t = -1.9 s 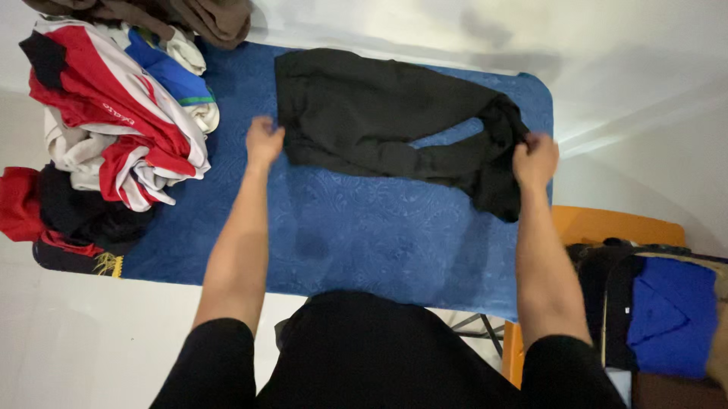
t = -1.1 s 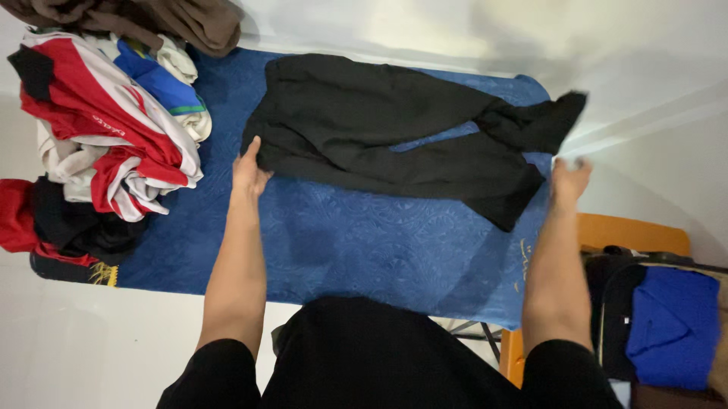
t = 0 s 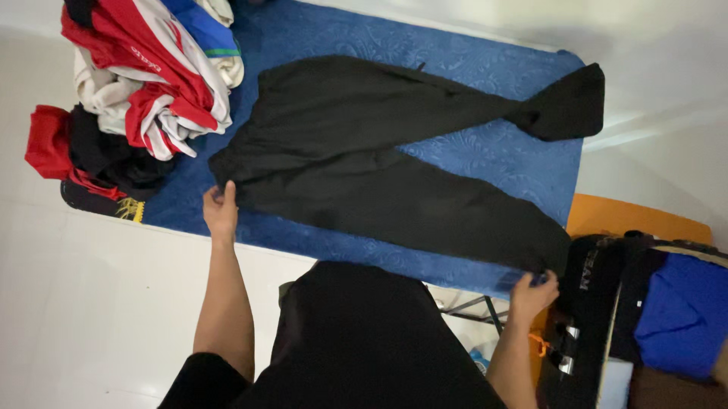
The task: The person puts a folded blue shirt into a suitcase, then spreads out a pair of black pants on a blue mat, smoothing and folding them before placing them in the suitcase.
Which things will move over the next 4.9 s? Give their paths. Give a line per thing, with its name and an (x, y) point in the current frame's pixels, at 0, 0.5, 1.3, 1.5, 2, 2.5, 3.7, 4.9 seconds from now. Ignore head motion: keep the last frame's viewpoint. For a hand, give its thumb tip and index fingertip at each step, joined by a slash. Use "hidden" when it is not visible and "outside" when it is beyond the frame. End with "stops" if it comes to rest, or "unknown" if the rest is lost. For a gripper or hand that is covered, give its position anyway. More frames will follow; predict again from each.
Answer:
black pants: (381, 148) (370, 146) (362, 189) (354, 181) (354, 190) (359, 171) (350, 140) (380, 154)
left hand: (233, 184)/(220, 186) (201, 165)/(197, 163) (360, 179)/(371, 178) (330, 158)/(341, 143) (341, 165)/(330, 154) (324, 160)/(330, 140) (323, 163)/(313, 159) (323, 165)/(316, 159)
right hand: (530, 270)/(553, 267) (548, 234)/(560, 239) (535, 231)/(543, 238) (538, 240)/(548, 238) (548, 237)/(553, 230) (551, 248)/(555, 252) (522, 94)/(519, 83) (613, 93)/(626, 100)

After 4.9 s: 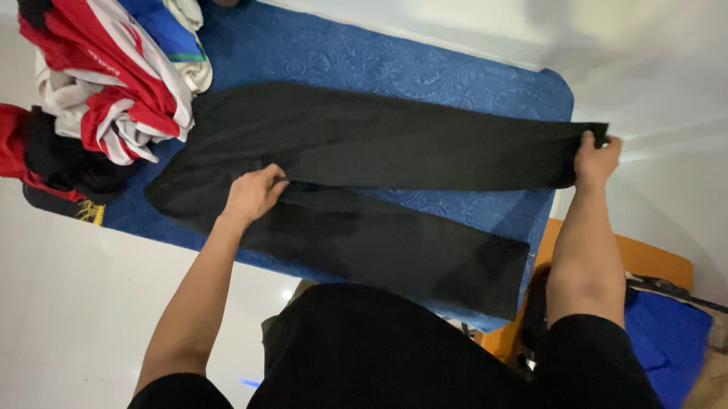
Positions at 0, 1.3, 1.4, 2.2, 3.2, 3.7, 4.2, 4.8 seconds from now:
black pants: (347, 176) (340, 182) (339, 179) (341, 170) (332, 171) (325, 168) (316, 164) (315, 166)
left hand: (286, 185)/(279, 179) (248, 122)/(248, 117) (210, 102)/(215, 97) (215, 93)/(204, 108) (152, 36)/(151, 48) (151, 184)/(135, 188) (144, 177)/(150, 188) (134, 182)/(118, 181)
right hand: (584, 130)/(598, 137) (530, 179)/(546, 167) (468, 161)/(472, 151) (283, 190)/(282, 178) (273, 192)/(276, 183) (273, 154)/(274, 145) (233, 99)/(227, 95) (188, 80)/(178, 63)

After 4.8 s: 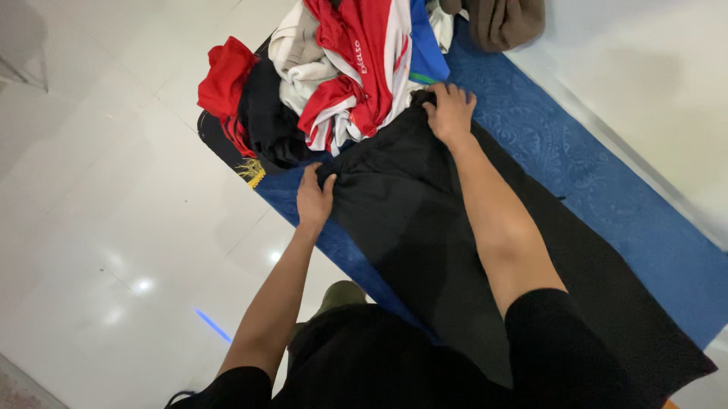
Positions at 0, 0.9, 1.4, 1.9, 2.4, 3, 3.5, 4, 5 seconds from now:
black pants: (483, 241) (484, 266) (492, 257) (499, 265) (512, 273) stops
left hand: (334, 174)/(321, 165) (460, 214)/(466, 206) (503, 222)/(494, 209) (476, 340)/(487, 332) (530, 362)/(548, 357) (538, 377)/(558, 353) (551, 386)/(575, 366) (539, 406)/(568, 399) (416, 294)/(426, 262)
right hand: (426, 106)/(430, 89) (511, 329)/(519, 319) outside outside (547, 389)/(567, 377) outside outside outside/(579, 406) (531, 374)/(556, 364)

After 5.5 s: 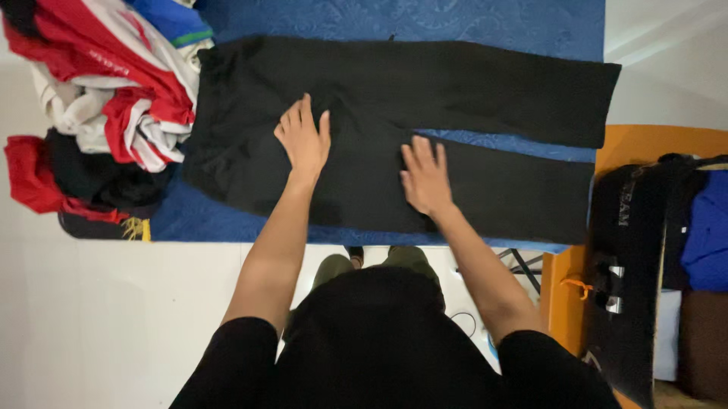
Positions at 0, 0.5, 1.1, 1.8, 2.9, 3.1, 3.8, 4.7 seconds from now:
black pants: (392, 132) (390, 128) (385, 122) (385, 122) (385, 122) (385, 122) (398, 128) (406, 120)
left hand: (327, 115)/(317, 99) (327, 96)/(318, 94) (327, 89)/(319, 84) (422, 212)/(429, 179) (461, 193)/(468, 159) (393, 109)/(393, 100) (343, 166)/(353, 150) (315, 26)/(309, 15)
right hand: (404, 173)/(407, 145) (437, 159)/(463, 137) (436, 188)/(460, 170) (440, 165)/(445, 142) (562, 198)/(588, 181) (561, 201)/(587, 189) (561, 196)/(588, 183) (622, 51)/(623, 63)

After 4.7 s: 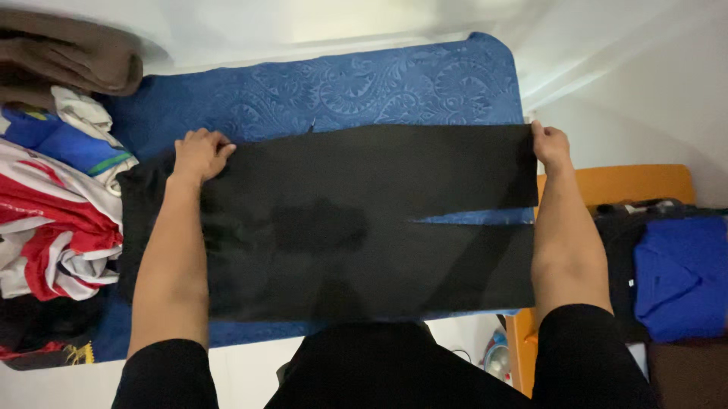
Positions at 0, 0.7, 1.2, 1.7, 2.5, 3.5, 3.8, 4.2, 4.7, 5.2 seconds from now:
black pants: (332, 222) (331, 213) (331, 213) (331, 213) (331, 213) (304, 239) (281, 241) (292, 237) (295, 238) (298, 236)
left hand: (229, 146)/(223, 136) (387, 196)/(375, 160) (394, 204)/(378, 158) (377, 170)/(364, 137) (347, 164)/(342, 138) (142, 168)/(127, 173) (119, 162)/(104, 164) (122, 287)/(116, 295) (138, 294)/(121, 297) (179, 262)/(173, 247)
right hand: (534, 120)/(540, 127) (375, 156)/(376, 130) (518, 137)/(538, 124) (391, 154)/(389, 127) (363, 163)/(368, 135) (272, 287)/(264, 273) (281, 280)/(276, 271) (288, 236)/(286, 225) (266, 213)/(261, 203) (260, 211)/(249, 198)

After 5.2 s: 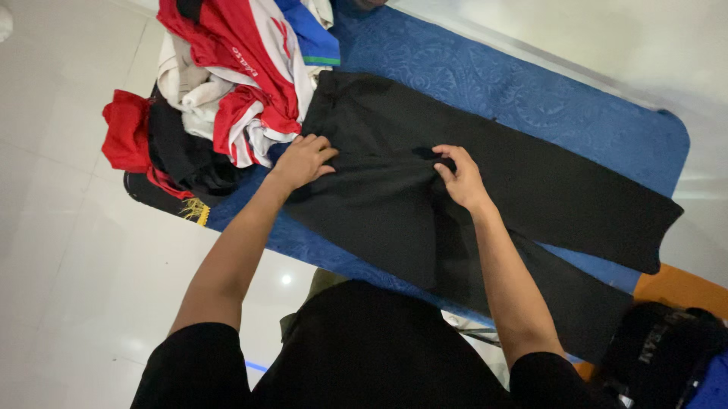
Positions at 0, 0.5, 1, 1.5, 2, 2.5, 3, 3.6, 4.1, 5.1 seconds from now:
left hand: (331, 171)/(333, 155) (347, 172)/(352, 161) (321, 191)/(321, 157) (326, 135)/(328, 126) (353, 97)/(347, 86) (360, 77)/(348, 72) (352, 152)/(343, 144) (322, 163)/(314, 152) (344, 97)/(338, 68) (421, 164)/(416, 160)
right hand: (437, 165)/(436, 149) (426, 157)/(431, 143) (377, 206)/(384, 177) (434, 160)/(456, 137) (408, 236)/(409, 218) (371, 216)/(370, 185) (405, 164)/(404, 138) (401, 148)/(405, 124) (384, 141)/(389, 114) (447, 185)/(456, 171)

